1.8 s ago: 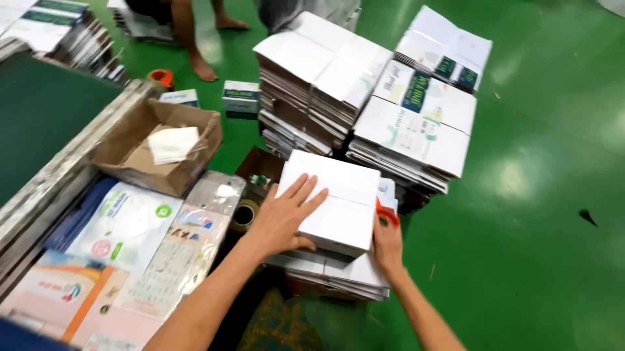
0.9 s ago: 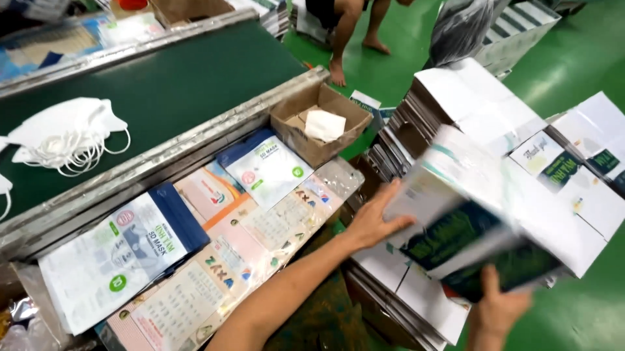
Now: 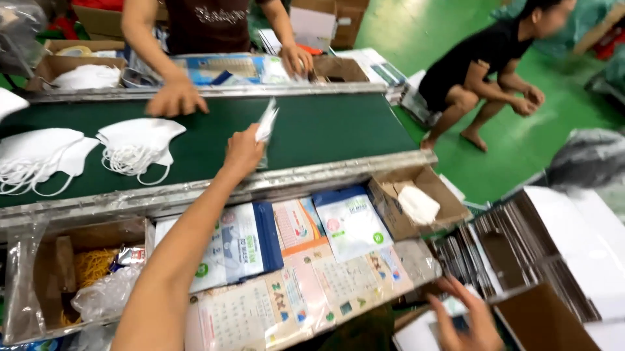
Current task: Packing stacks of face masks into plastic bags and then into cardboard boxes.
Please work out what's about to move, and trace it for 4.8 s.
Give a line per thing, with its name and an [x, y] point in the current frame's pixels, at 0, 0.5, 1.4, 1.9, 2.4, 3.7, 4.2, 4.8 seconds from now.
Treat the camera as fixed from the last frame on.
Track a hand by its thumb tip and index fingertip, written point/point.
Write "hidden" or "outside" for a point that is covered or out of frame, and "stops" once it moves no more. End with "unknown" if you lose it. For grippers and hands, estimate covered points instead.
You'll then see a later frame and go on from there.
white and navy cardboard box: [518, 327] outside stops
stack of white face masks: [266, 125] [348, 311] [310, 300] [303, 291] [300, 299] [361, 285] [331, 270] [358, 276]
white and blue plastic mask bag: [225, 246] [225, 246] [225, 246] [225, 246] [225, 246] [273, 264] [309, 268] [335, 293]
left hand: [260, 147]/[259, 140] [298, 279]/[301, 245] [305, 321]/[301, 285] unknown
right hand: [439, 306]/[457, 285] [373, 290]/[371, 261] [330, 323]/[349, 275] [320, 313]/[321, 277] [309, 329]/[315, 277] [347, 295]/[356, 283] [334, 282]/[346, 262] [364, 308]/[356, 295]

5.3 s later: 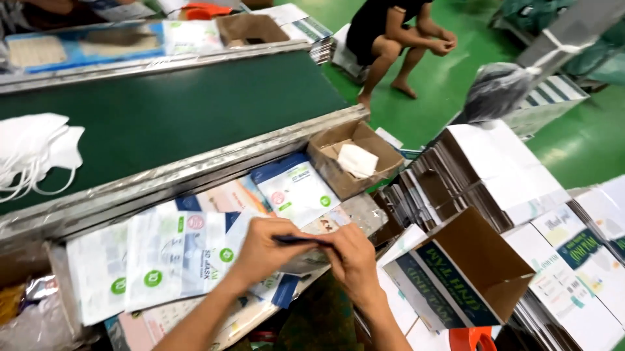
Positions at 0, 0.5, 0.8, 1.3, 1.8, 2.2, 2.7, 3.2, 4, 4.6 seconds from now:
stack of white face masks: [37, 151] [37, 151] [37, 151] [226, 191] [356, 231] [296, 246] [301, 280] [345, 249] [317, 270] hidden
white and blue plastic mask bag: [298, 252] [283, 195] [289, 190] [293, 193] stops
white and blue plastic mask bag: [256, 263] [256, 263] [256, 263] [256, 263] [256, 263] [256, 263] [256, 263] [257, 268] [264, 254] [293, 285]
left hand: [311, 247]/[310, 241] [252, 161]/[230, 154] [95, 149]/[6, 96] [213, 190]/[218, 171] [239, 249]/[242, 232] [286, 270]/[285, 253] [305, 291]/[298, 249] [302, 257]/[290, 240] [283, 273]/[282, 270] [307, 283]/[307, 256]
right hand: [316, 253]/[318, 239] [285, 208]/[315, 163] [296, 195]/[310, 161] [281, 203]/[304, 145] [362, 230]/[371, 212] [309, 260]/[338, 229] [297, 280]/[298, 242] [338, 260]/[352, 240] [304, 289]/[313, 260] [311, 284]/[310, 280]

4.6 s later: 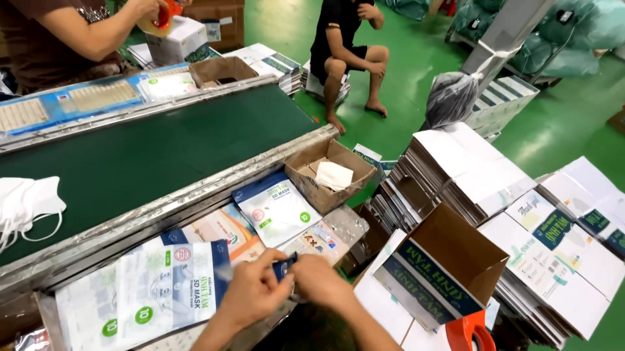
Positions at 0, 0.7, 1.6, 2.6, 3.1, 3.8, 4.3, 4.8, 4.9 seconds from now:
stack of white face masks: [27, 205] [27, 205] [27, 205] [248, 258] [282, 276] [276, 289] [286, 315] [288, 272] [283, 276]
white and blue plastic mask bag: [269, 283] [287, 278] [268, 214] [278, 212] stops
white and blue plastic mask bag: [171, 290] [171, 290] [171, 290] [171, 290] [171, 290] [171, 290] [171, 290] [190, 302] [185, 302]
left hand: [284, 282]/[283, 257] [286, 270]/[285, 260] [212, 193]/[208, 215] [247, 242]/[240, 221] [289, 297]/[286, 278] [291, 299]/[270, 255] [293, 321]/[297, 279] [241, 289]/[229, 282] [233, 284]/[227, 281]
right hand: [293, 286]/[292, 283] [297, 276]/[294, 248] [263, 225]/[288, 179] [269, 241]/[267, 213] [297, 271]/[307, 249] [277, 293]/[273, 268] [280, 297]/[282, 246] [287, 286]/[293, 267] [283, 293]/[287, 276]

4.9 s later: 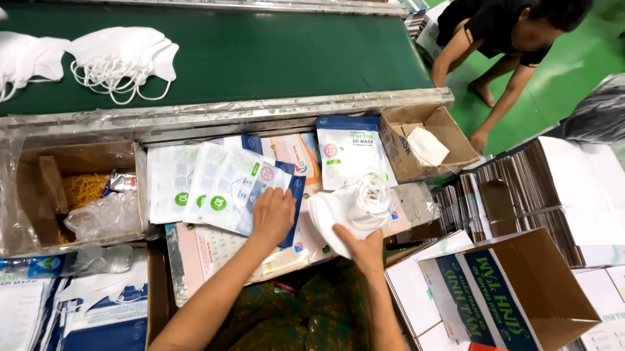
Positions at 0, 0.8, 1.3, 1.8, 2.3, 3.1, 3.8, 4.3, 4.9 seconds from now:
stack of white face masks: [350, 213] [305, 206] [339, 190] hidden hidden hidden hidden hidden hidden
stack of white face masks: [122, 59] [122, 59] [122, 59] [122, 59] [122, 59] [226, 47] [472, 301] [365, 210] [350, 235]
white and blue plastic mask bag: [249, 195] [279, 191] [312, 212] [326, 214] [346, 211] [358, 153] [362, 158] stops
left hand: [293, 200]/[289, 195] [307, 200]/[299, 159] [330, 218]/[330, 204] [344, 214]/[346, 199] [348, 179]/[349, 186] [240, 63]/[232, 39] [302, 186]/[313, 173] [340, 226]/[336, 199] [344, 250]/[342, 195]
right hand: [336, 229]/[344, 215] [314, 213]/[313, 195] [343, 227]/[344, 218] [352, 225]/[350, 217] [374, 204]/[395, 187] [363, 156]/[346, 143] [420, 230]/[421, 199] [363, 227]/[404, 206] [335, 241]/[339, 220]

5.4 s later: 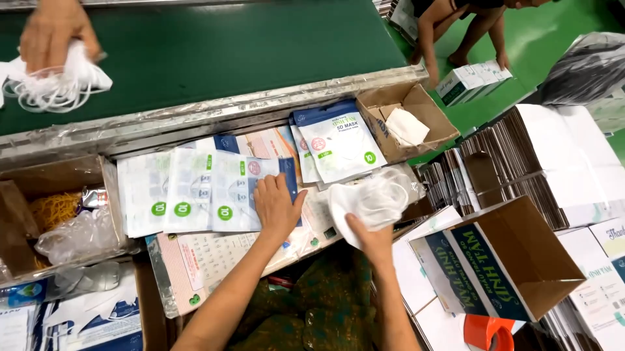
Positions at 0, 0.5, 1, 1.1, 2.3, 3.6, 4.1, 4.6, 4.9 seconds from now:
white and navy cardboard box: [496, 261] [496, 261] [496, 261] [496, 261] [496, 261] [496, 261] [496, 261] [496, 261] [516, 264]
stack of white face masks: [368, 205] [354, 216] [321, 199] [316, 192] hidden hidden hidden hidden hidden
white and blue plastic mask bag: [252, 193] [230, 181] [235, 178] [242, 184] [305, 221] [322, 153] [332, 188] [419, 224] [575, 252]
filled white and blue mask bag: hidden hidden hidden hidden hidden hidden [337, 156] [431, 213] [589, 241]
left hand: [305, 192]/[284, 179] [270, 183]/[263, 174] [273, 189]/[271, 189] [279, 192]/[280, 191] [311, 215]/[315, 200] [320, 151]/[317, 146] [320, 215]/[292, 139] [396, 232]/[390, 162] [478, 251]/[503, 241]
right hand: [349, 218]/[362, 198] [335, 233]/[347, 213] [304, 220]/[312, 199] [301, 203]/[308, 185] [337, 221]/[339, 193] [343, 135]/[361, 132] [340, 218]/[366, 169] [399, 244]/[433, 227] [542, 272]/[604, 266]

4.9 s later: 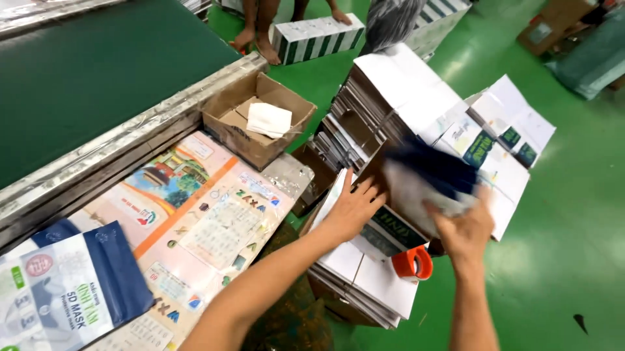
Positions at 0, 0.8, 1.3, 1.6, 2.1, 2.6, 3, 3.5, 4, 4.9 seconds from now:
white and navy cardboard box: [400, 210] hidden hidden [374, 236] stops
stack of white face masks: outside outside outside [165, 228] [242, 201] [221, 245] [224, 242] [236, 260] [234, 215] [234, 232]
white and blue plastic mask bag: [73, 291] [73, 291] [73, 291] [73, 291] [73, 291] [73, 291] [73, 291] [73, 291] [61, 310] [115, 284]
left hand: [368, 216]/[382, 199] [109, 155]/[35, 121] outside [155, 221]/[152, 196] [193, 253]/[185, 224] [228, 261]/[205, 234] [244, 264]/[200, 227] [228, 276]/[236, 253] [145, 271]/[115, 261] [186, 275]/[179, 263]
right hand: [417, 211]/[452, 185] [341, 183]/[330, 174] unknown

